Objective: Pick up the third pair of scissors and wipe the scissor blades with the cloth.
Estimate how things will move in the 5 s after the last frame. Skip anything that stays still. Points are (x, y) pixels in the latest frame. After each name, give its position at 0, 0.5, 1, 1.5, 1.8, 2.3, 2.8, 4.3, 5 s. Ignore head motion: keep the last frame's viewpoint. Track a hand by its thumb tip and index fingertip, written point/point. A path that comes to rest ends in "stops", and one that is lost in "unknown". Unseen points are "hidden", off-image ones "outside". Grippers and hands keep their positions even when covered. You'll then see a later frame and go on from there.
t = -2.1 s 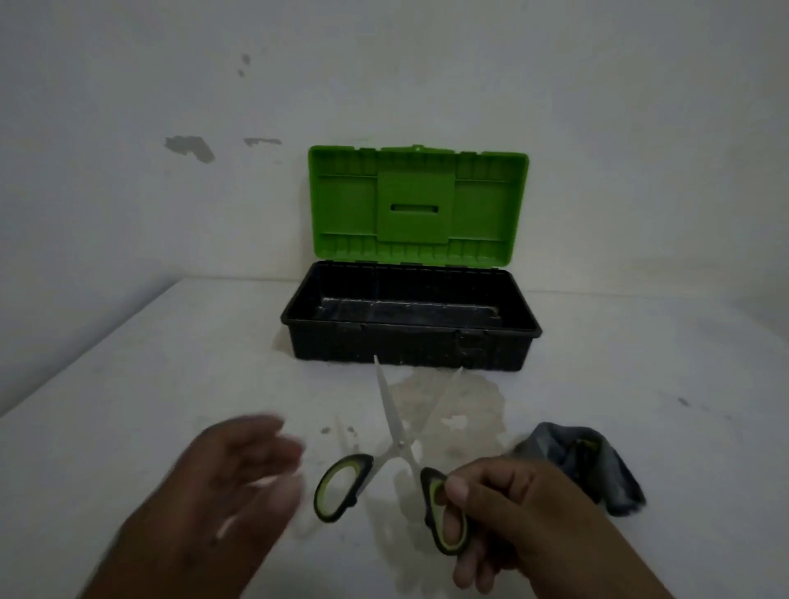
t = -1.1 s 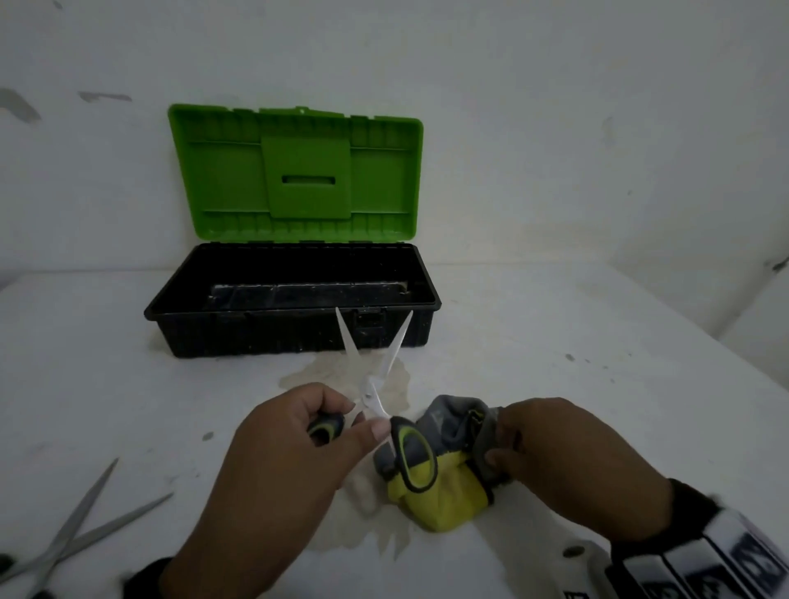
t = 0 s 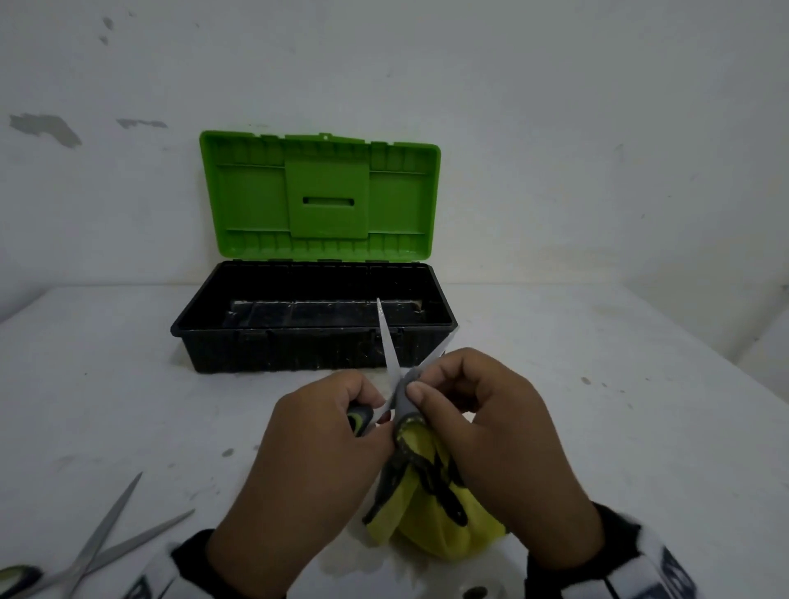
scissors with black and green handles: (394, 400) (385, 410) (377, 418) (383, 423) (365, 416) (378, 404) (382, 408) (383, 412) (389, 421)
yellow and grey cloth: (432, 488) (429, 480) (431, 482) (454, 463) (469, 442) (421, 482) (427, 469) (439, 472) (463, 462)
left hand: (406, 417)/(387, 417) (405, 430)/(379, 431) (398, 444)/(366, 448) (405, 452)/(369, 452) (387, 435)/(351, 445) (403, 425)/(366, 428) (405, 436)/(370, 438) (402, 442)/(365, 441) (406, 461)/(360, 452)
right hand: (411, 389)/(417, 395) (412, 381)/(428, 398) (412, 383)/(428, 400) (443, 348)/(458, 373) (492, 326)/(506, 324) (395, 385)/(412, 393) (416, 355)/(432, 387) (400, 380)/(423, 397) (433, 359)/(459, 381)

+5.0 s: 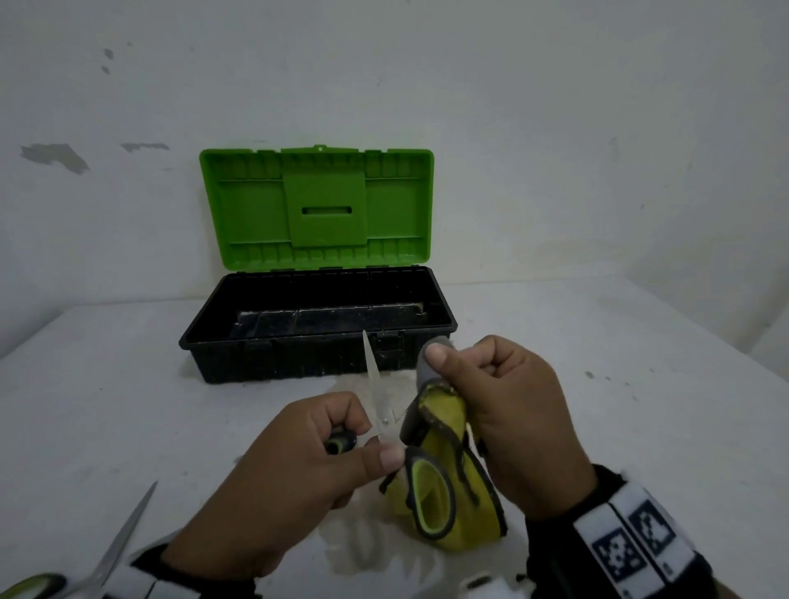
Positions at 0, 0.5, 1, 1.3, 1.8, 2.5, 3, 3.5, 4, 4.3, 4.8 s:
scissors with black and green handles: (386, 421) (381, 423) (379, 407) (343, 380) (358, 394) (362, 401) (363, 392) (365, 394) (365, 397) (363, 398) (360, 381)
yellow and grey cloth: (454, 457) (448, 457) (444, 445) (459, 439) (499, 416) (426, 460) (430, 457) (436, 450) (436, 448) stops
left hand: (403, 458)/(359, 452) (400, 458)/(358, 451) (401, 437)/(364, 428) (331, 403)/(331, 389) (321, 359)/(334, 381) (291, 347)/(334, 354) (297, 330)/(332, 365) (299, 325)/(331, 361) (297, 327)/(328, 362) (288, 327)/(324, 362) (314, 326)/(330, 358)
right hand: (426, 360)/(453, 380) (413, 370)/(440, 388) (436, 338)/(451, 367) (498, 336)/(505, 373) (466, 320)/(492, 315) (366, 400)/(396, 386) (389, 362)/(432, 373) (397, 350)/(446, 366) (396, 350)/(443, 368) (394, 351)/(442, 367) (378, 362)/(430, 372)

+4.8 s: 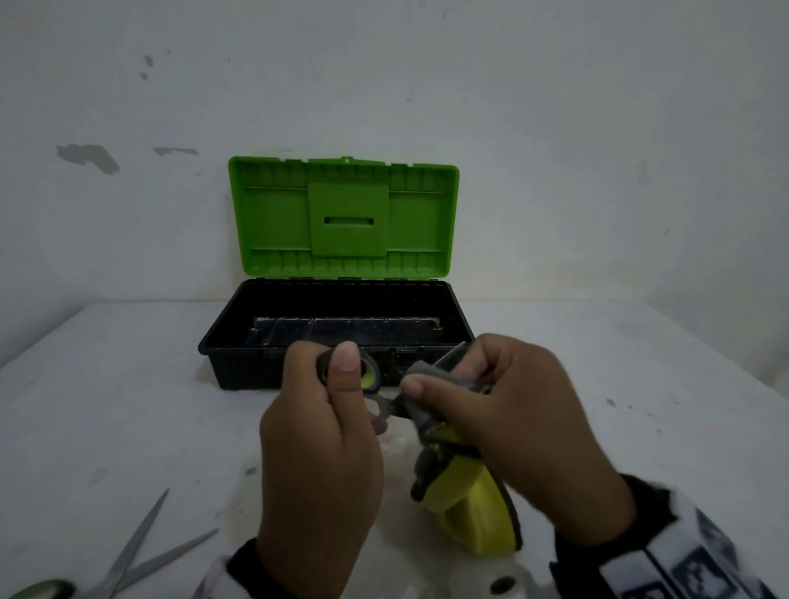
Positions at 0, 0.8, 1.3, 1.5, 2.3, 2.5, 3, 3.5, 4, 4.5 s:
scissors with black and green handles: (390, 406) (386, 411) (379, 408) (379, 405) (376, 411) (358, 405) (381, 421) (379, 425) (373, 429) (369, 417)
yellow and grey cloth: (459, 475) (451, 458) (452, 463) (453, 459) (457, 473) (476, 450) (446, 484) (445, 482) (442, 480) (451, 474)
left hand: (346, 347)/(357, 379) (363, 388)/(361, 403) (355, 372)/(356, 388) (354, 371)/(353, 387) (287, 339)/(328, 368) (279, 346)/(313, 375) (313, 361)/(344, 388) (316, 359)/(347, 386) (308, 358)/(339, 384) (292, 345)/(323, 377)
right hand: (406, 385)/(458, 398) (432, 347)/(473, 381) (421, 355)/(463, 392) (426, 346)/(467, 386) (409, 392)/(459, 396) (488, 320)/(496, 360) (423, 416)/(421, 407) (414, 403)/(415, 411) (421, 395)/(426, 411) (427, 387)/(440, 398)

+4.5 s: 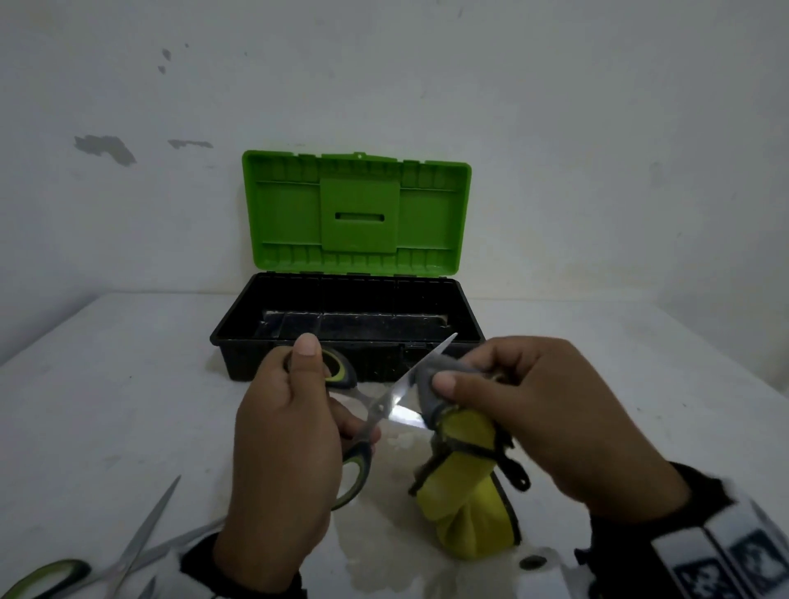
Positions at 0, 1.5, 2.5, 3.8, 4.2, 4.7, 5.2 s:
scissors with black and green handles: (381, 409) (390, 404) (396, 390) (405, 394) (380, 364) (398, 373) (397, 375)
yellow and grey cloth: (462, 467) (447, 466) (444, 462) (438, 498) (451, 486) (451, 475) (437, 478)
left hand: (306, 335)/(336, 368) (357, 363)/(358, 382) (377, 358)/(391, 376) (341, 368)/(383, 380) (295, 343)/(337, 349) (324, 347)/(355, 359) (315, 354)/(354, 374)
right hand: (440, 380)/(452, 391) (413, 376)/(433, 410) (432, 367)/(419, 433) (400, 410)/(408, 433) (454, 384)/(451, 434) (438, 394)/(444, 402) (432, 369)/(444, 395)

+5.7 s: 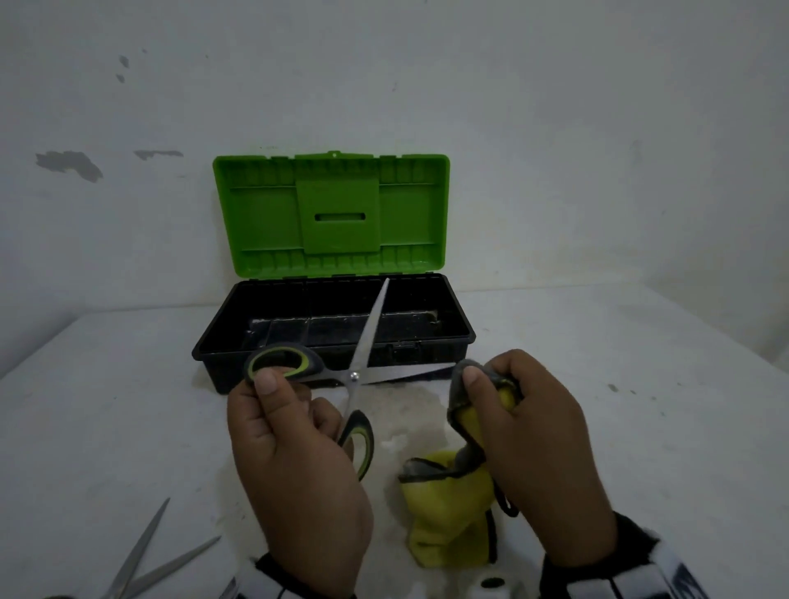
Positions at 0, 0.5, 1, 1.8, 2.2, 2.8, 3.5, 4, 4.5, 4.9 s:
scissors with black and green handles: (355, 375) (365, 363) (377, 391) (401, 399) (399, 405) (389, 400) (397, 405) (398, 401) (397, 456) (388, 447)
yellow and grey cloth: (456, 475) (428, 484) (444, 491) (444, 481) (444, 476) (450, 477) (459, 480) (467, 452) (497, 454) (462, 498)
left hand: (258, 372)/(303, 377) (279, 372)/(312, 362) (328, 402)/(341, 384) (430, 442)/(366, 414) (416, 435)/(364, 425) (425, 428)/(360, 412) (428, 436)/(357, 442) (429, 427)/(355, 440) (430, 508)/(359, 446) (422, 498)/(356, 427)
right hand: (468, 370)/(477, 395) (399, 401)/(404, 422) (418, 431)/(436, 429) (429, 379)/(453, 401) (436, 367)/(445, 405) (434, 398)/(455, 403) (432, 384)/(450, 392) (467, 343)/(473, 361) (468, 365)/(481, 352) (392, 465)/(417, 443)

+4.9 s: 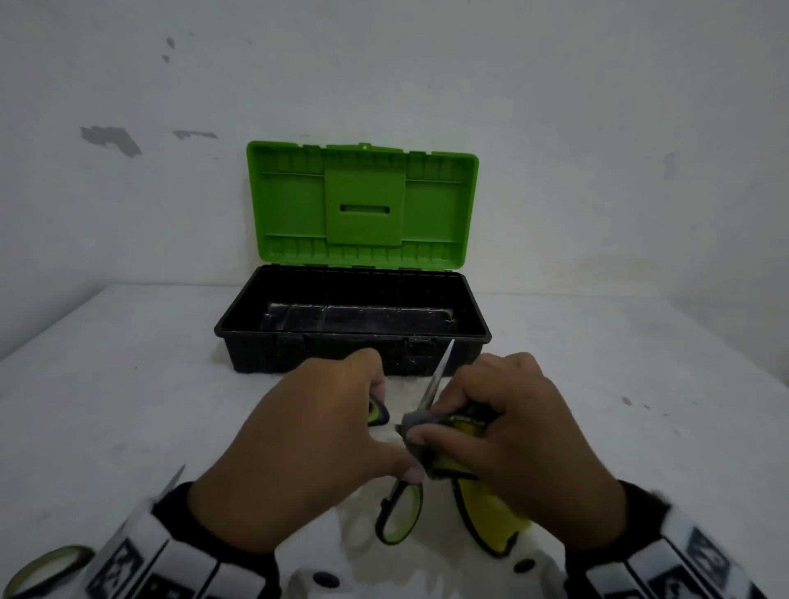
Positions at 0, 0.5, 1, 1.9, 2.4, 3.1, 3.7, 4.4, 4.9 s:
scissors with black and green handles: (408, 432) (409, 435) (413, 444) (415, 394) (408, 403) (422, 404) (430, 387) (406, 400) (403, 399)
yellow and grey cloth: (478, 488) (475, 465) (483, 466) (480, 452) (478, 460) (488, 444) (467, 471) (505, 428) (468, 466)
left hand: (437, 484)/(379, 410) (432, 493)/(372, 410) (433, 511)/(374, 416) (356, 352)/(384, 352) (345, 342)/(375, 343) (411, 383)/(414, 379) (428, 377)/(418, 369) (377, 365)/(385, 376) (332, 339)/(367, 357)
right hand: (411, 450)/(436, 432) (426, 391)/(459, 397) (435, 384)/(466, 392) (441, 353)/(438, 374) (434, 373)/(438, 383) (479, 333)/(494, 370) (428, 382)/(459, 400) (520, 301)/(529, 339) (428, 410)/(452, 396)

